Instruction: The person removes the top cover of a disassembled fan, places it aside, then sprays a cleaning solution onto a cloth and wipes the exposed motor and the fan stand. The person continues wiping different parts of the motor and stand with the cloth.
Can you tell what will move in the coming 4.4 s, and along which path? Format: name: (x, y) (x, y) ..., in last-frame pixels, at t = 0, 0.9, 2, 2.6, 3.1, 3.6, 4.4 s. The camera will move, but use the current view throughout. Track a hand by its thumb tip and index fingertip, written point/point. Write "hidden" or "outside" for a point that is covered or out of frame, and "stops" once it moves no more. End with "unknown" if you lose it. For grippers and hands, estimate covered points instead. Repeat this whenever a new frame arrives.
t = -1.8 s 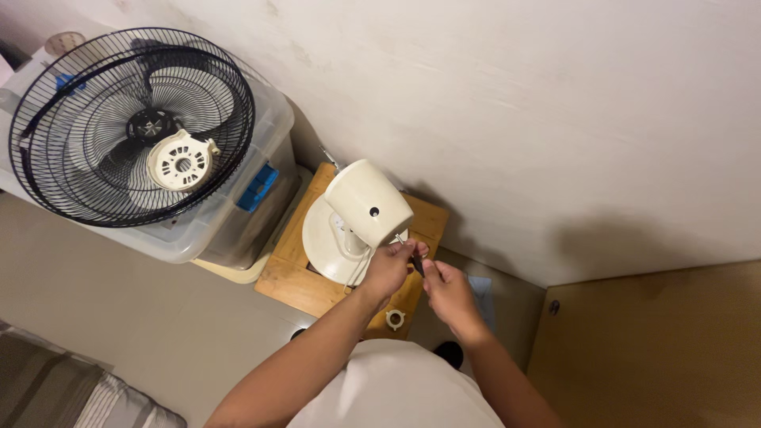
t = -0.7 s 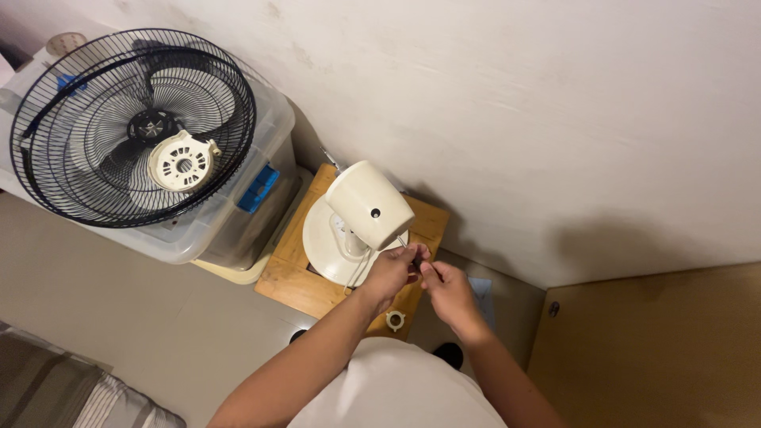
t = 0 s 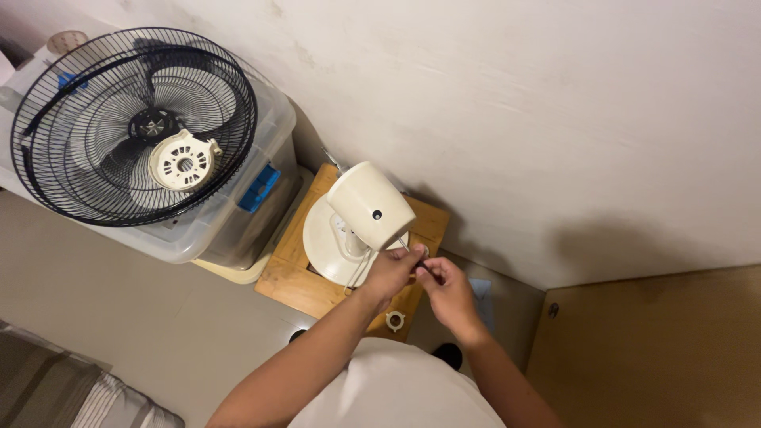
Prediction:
right hand: (419, 269)/(418, 270) (421, 267)/(420, 288) (419, 269)/(411, 282) (417, 269)/(415, 267) (420, 267)/(418, 287) stops

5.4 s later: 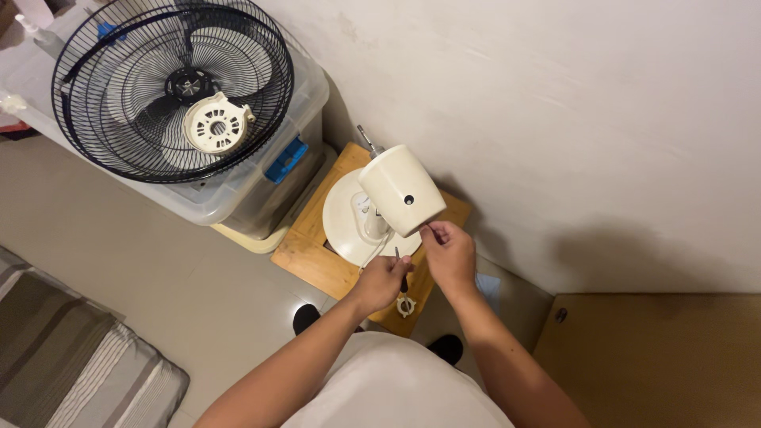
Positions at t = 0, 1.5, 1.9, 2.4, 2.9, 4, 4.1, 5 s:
black-handled screwdriver tool: (403, 278) (407, 269) (381, 288) (364, 313) (366, 313) (373, 289) (363, 270) (368, 213)
small metal screw: (424, 226) (433, 241) (431, 294) (416, 306) hidden hidden hidden hidden
left hand: (408, 258)/(411, 273) (409, 248)/(417, 260) (383, 267)/(387, 277) (363, 293)/(371, 302) (365, 294)/(373, 304) (369, 267)/(380, 275) (356, 247)/(369, 250) (361, 188)/(373, 182)
right hand: (424, 226)/(426, 227) (437, 245)/(435, 249) (430, 296)/(433, 297) (416, 309)/(420, 312) (414, 312)/(422, 310) (419, 272)/(436, 255) (414, 262)/(449, 235) (407, 236)/(440, 200)

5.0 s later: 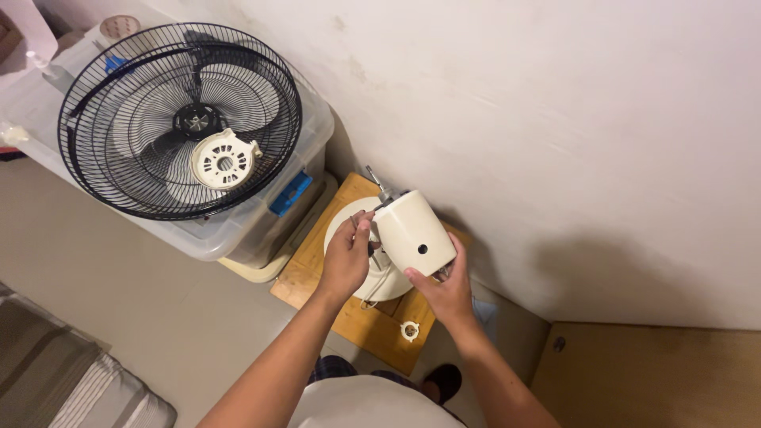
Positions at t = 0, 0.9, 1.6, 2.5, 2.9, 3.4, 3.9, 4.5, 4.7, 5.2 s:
cream plastic motor cover: (414, 234) (445, 276) (524, 259) (237, 123) (237, 110) (251, 123) stops
black-handled screwdriver tool: (370, 246) (377, 269) (345, 279) (221, 271) (227, 267) (192, 184) (198, 167) (214, 174) stops
left hand: (364, 221)/(375, 214) (374, 242)/(386, 237) (331, 246)/(353, 246) (201, 242)/(224, 238) (211, 236)/(233, 235) (180, 156)/(193, 156) (189, 159)/(188, 156) (377, 235)/(354, 221) (397, 228)/(364, 213) (399, 226)/(393, 220)
right hand: (409, 271)/(443, 233) (447, 312)/(476, 272) (574, 294)/(550, 259) (228, 142)/(276, 127) (228, 131)/(276, 113) (369, 219)/(391, 203) (402, 204)/(404, 205) (413, 205)/(417, 213) (410, 208)/(414, 204) (404, 197)/(412, 190)

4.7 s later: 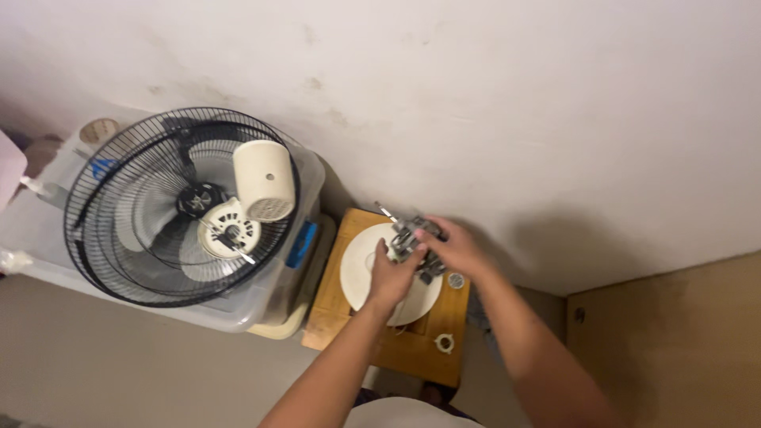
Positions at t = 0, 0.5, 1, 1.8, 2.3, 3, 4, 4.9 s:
small clear spray bottle: (48, 191) (48, 191) (48, 191) (48, 191) (48, 191) (63, 191) (42, 132) (427, 321)
dark gray cloth: (177, 126) (177, 126) (177, 126) (177, 126) (177, 126) (196, 126) (120, 80) (395, 361)
left hand: (423, 247)/(383, 239) (423, 244)/(413, 239) (429, 245)/(421, 240) (307, 228)/(301, 215) (59, 209)/(33, 200) (76, 194)/(56, 181) (40, 134)/(27, 109) (393, 304)/(411, 303)
right hand: (426, 225)/(426, 219) (417, 216)/(420, 206) (404, 211)/(413, 219) (344, 157)/(347, 153) (197, 145)/(203, 137) (175, 104)/(213, 118) (133, 115)/(136, 76) (399, 341)/(406, 329)

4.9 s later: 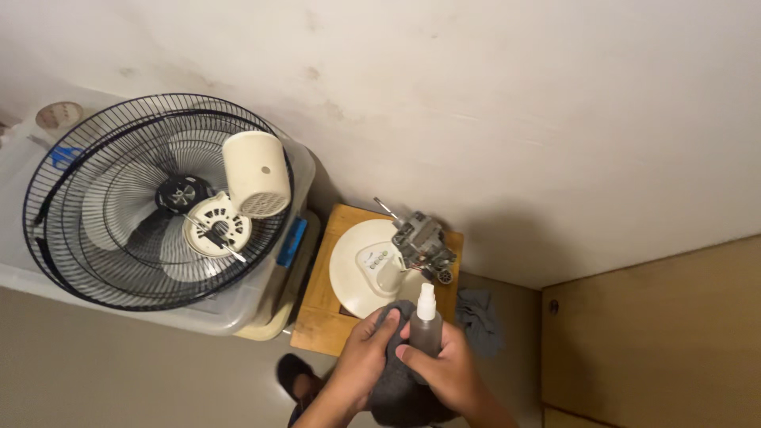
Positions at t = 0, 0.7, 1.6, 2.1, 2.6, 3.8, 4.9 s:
small clear spray bottle: (426, 326) (451, 335) (481, 333) (464, 348) (457, 351) (450, 338) (442, 321)
dark gray cloth: (397, 369) (415, 291) (415, 343) (410, 333) (406, 326) (402, 320) (392, 306)
left hand: (393, 312)/(409, 309) (407, 287)/(418, 269) (406, 310)/(411, 299) (381, 295)/(400, 286) (378, 294)/(398, 285) (372, 294)/(393, 284) (352, 281)/(371, 266)
right hand: (399, 348)/(406, 335) (454, 302)/(428, 301) (472, 282)/(455, 326) (442, 303)/(446, 345) (443, 295)/(444, 353) (437, 293)/(423, 338) (432, 299)/(441, 329)

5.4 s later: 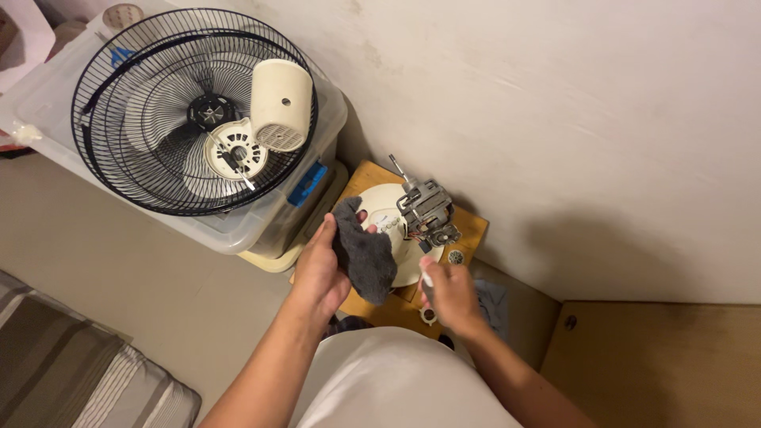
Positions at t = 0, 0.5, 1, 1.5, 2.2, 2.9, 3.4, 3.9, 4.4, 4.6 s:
small clear spray bottle: (428, 287) (417, 290) (427, 290) (477, 293) (462, 284) (459, 285) hidden hidden hidden (468, 282)
dark gray cloth: (365, 253) (377, 256) (389, 273) (394, 275) (394, 279) (399, 272) (435, 256) (478, 235) (485, 251) (484, 173)
left hand: (329, 215)/(354, 206) (347, 216)/(372, 211) (365, 231)/(394, 233) (369, 234)/(396, 234) (370, 250)/(392, 249) (377, 240)/(401, 244) (435, 211)/(453, 208) (484, 218)/(480, 220) (475, 214)/(459, 196) (435, 210)/(402, 182)
right hand: (425, 259)/(421, 289) (413, 274)/(421, 302) (422, 266)/(422, 291) (465, 284)/(460, 299) (451, 276)/(452, 274) (450, 280)/(461, 274) (440, 267)/(434, 245) (496, 240)/(484, 238) (504, 217)/(513, 217) (469, 192)/(476, 187)

